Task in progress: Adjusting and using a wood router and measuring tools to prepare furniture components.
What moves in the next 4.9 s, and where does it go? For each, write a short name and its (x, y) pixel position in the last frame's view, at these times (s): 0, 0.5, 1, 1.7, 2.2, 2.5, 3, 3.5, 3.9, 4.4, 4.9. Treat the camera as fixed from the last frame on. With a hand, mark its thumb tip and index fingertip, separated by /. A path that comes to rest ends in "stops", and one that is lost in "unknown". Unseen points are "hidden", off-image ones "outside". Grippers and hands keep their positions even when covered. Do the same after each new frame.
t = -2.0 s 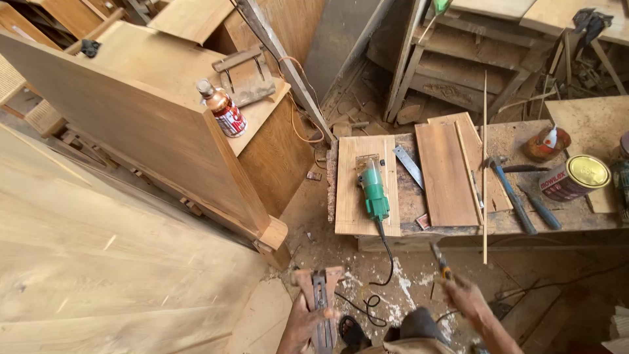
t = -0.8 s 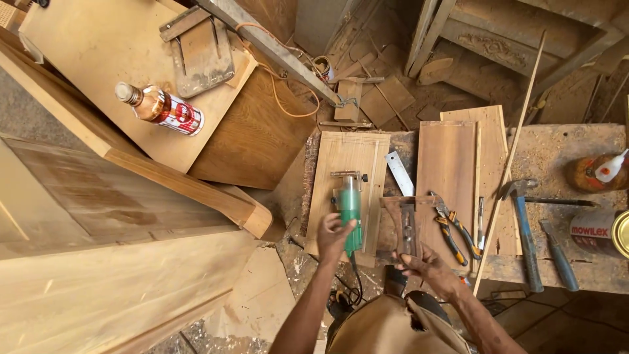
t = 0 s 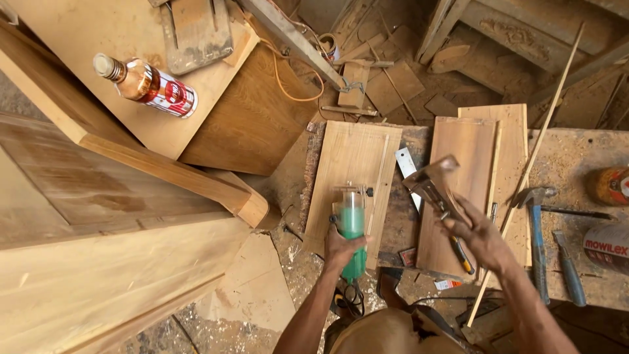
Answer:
green trim router: (352, 232) (358, 239) (362, 241) (367, 228) (364, 222) (367, 217) (367, 218) stops
wooden router edge guide: (439, 195) (397, 171) (375, 173) (329, 185) (326, 189) (329, 185) (313, 199) (316, 206) stops
left hand: (374, 237)/(354, 226) (375, 248)/(355, 231) (369, 249)/(359, 230) (372, 237)/(361, 221) (369, 237)/(360, 222) (323, 245)/(325, 237) (307, 210)/(310, 205) (310, 208)/(313, 207) (312, 204)/(316, 204) (312, 207)/(316, 200) (311, 206)/(315, 197)
right hand: (436, 226)/(442, 198) (421, 191)/(404, 171) (408, 188)/(383, 174) (354, 197)/(344, 158) (362, 261)/(366, 224) (369, 253)/(370, 218) (371, 247)/(370, 212) (354, 237)/(355, 206) (330, 223)/(333, 208) stops

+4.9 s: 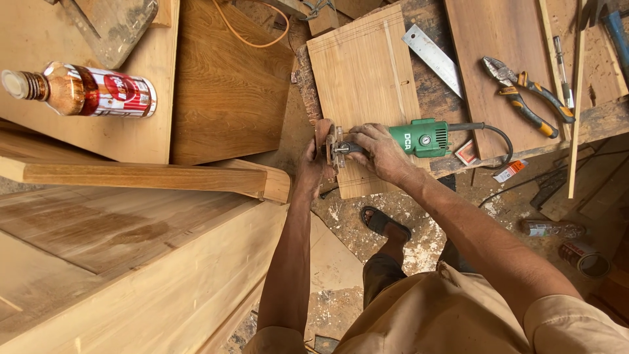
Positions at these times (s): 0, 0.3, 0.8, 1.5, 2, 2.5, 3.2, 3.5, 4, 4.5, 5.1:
green trim router: (395, 141) (403, 138) (404, 126) (392, 139) (399, 128) (402, 127) (404, 127) (405, 129) (406, 128) (408, 130) (404, 135)
wooden router edge guide: (327, 148) (336, 135) (355, 83) (357, 93) (336, 128) (338, 129) (338, 129) (339, 131) (337, 131) stops
left hand: (327, 145)/(328, 134) (328, 137)/(336, 133) (340, 76)/(350, 101) (340, 102)/(348, 123) (332, 124)/(334, 128) (336, 123)/(338, 127) (335, 124)/(339, 131) (335, 119)/(337, 133) (333, 121)/(335, 135) (344, 144)/(334, 136) (336, 123)/(335, 137)
right hand: (351, 156)/(349, 139) (366, 163)/(355, 124) (376, 132)/(372, 103) (370, 154)/(358, 118) (358, 149)/(351, 115) (354, 139)/(351, 124) (354, 139)/(356, 126) (356, 140)/(358, 126) (358, 142)/(358, 129) stops

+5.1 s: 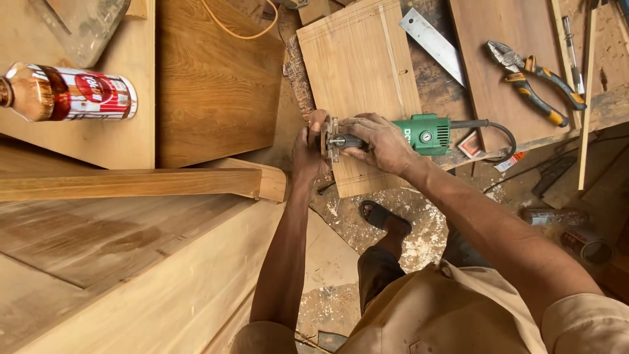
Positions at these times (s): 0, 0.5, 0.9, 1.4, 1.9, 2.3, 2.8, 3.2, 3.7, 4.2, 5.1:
green trim router: (397, 137) (397, 134) (392, 171) stops
wooden router edge guide: (322, 138) (291, 142) (298, 144) (316, 132) (322, 127) (374, 113) (361, 189) (358, 197) (372, 208) (385, 206) (386, 196)
pliers with orange and black handles: (532, 79) (532, 79) (532, 79) (532, 79) (532, 79) (532, 79) (532, 79) (494, 116) (491, 169) (487, 206) (515, 221)
left hand: (322, 124)/(322, 139) (294, 138)/(292, 136) (289, 152)/(301, 147) (290, 142)/(295, 146) (271, 135)/(312, 155) (346, 179)/(347, 163) (374, 195)/(384, 189) (363, 215)/(377, 217) (367, 227)/(379, 231) (378, 231)/(389, 233) (387, 229)/(393, 231)
right hand: (346, 150)/(344, 131) (356, 159)/(346, 120) (336, 171)/(324, 146) (350, 185)/(335, 170) (361, 168)/(348, 156) (391, 146)/(375, 144) (404, 208)/(393, 199) (483, 139)/(497, 120) (518, 164)/(479, 166) (545, 210)/(489, 186) (575, 234)/(501, 198)

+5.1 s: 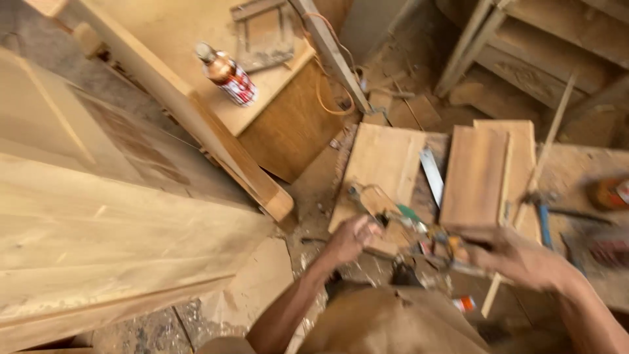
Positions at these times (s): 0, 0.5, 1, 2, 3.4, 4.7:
wooden router edge guide: (383, 218) (383, 226) (384, 240) (375, 248) (368, 249) (370, 254)
pliers with orange and black handles: (442, 239) (441, 246) (438, 249) (465, 222) (437, 246) (461, 214)
left hand: (375, 236)/(377, 243) (374, 235)/(378, 241) (369, 241)/(372, 251) (349, 246)/(350, 257) (360, 258)/(362, 271) (341, 255)/(345, 265)
right hand: (470, 266)/(445, 250) (467, 267)/(448, 253) (459, 261)/(446, 241) (458, 238)/(476, 229) (464, 262)/(443, 248) (411, 261)/(397, 242)

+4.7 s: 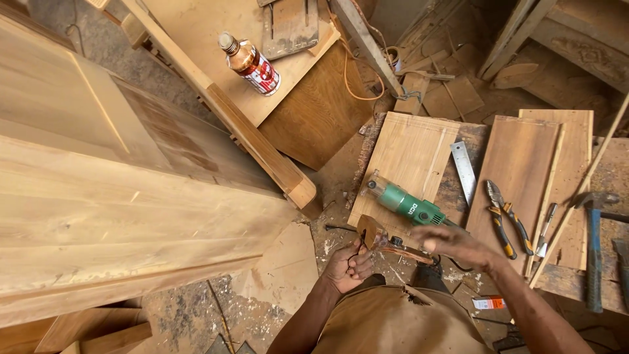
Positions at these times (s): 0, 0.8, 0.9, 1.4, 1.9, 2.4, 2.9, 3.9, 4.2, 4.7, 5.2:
green trim router: (406, 205) (406, 205) (406, 205) (406, 205) (406, 205) (402, 200) (403, 199) (402, 196) (395, 196) (396, 210) (393, 211)
wooden router edge guide: (386, 242) (406, 162) (391, 157) (358, 163) (354, 172) (355, 175) (358, 172) (369, 173) (357, 174) (365, 167) (370, 160)
left hand: (357, 242)/(361, 253) (342, 170)/(353, 178) (342, 156)/(354, 163) (357, 162)/(358, 163) (349, 168)/(352, 168) (349, 175)/(354, 171) (352, 171)/(356, 168) (361, 173)/(367, 162) (353, 177)/(360, 172) (358, 172)/(364, 167) (365, 164)/(366, 158)
right hand: (430, 250)/(417, 230) (406, 187)/(417, 173) (399, 178)/(409, 167) (371, 174)/(376, 168) (378, 161)/(381, 157) (382, 199)/(386, 181) (376, 195)/(383, 177) (377, 193)/(380, 175) (376, 196)/(377, 177) (370, 196)/(374, 183) (371, 194)/(372, 186)

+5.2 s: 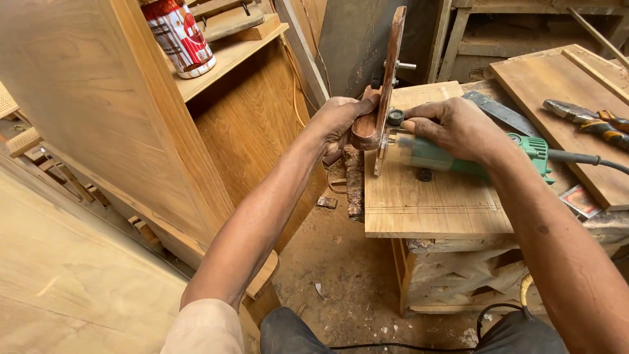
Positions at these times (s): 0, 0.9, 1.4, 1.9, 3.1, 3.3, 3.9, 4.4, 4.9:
wooden router edge guide: (381, 98) (388, 99) (387, 92) (392, 92) stops
left hand: (376, 99)/(372, 111) (375, 106)/(376, 115) (376, 97)/(378, 108) (379, 102)/(377, 111) (385, 103)/(378, 123) (389, 98)/(381, 122) (390, 97)/(385, 121) stops
right hand: (409, 128)/(403, 123) (404, 129)/(402, 121) (401, 125)/(400, 117) (400, 131)/(399, 115) (405, 126)/(397, 112) (406, 125)/(397, 113) (407, 124)/(406, 112) (405, 123)/(414, 118) (405, 123)/(409, 110)

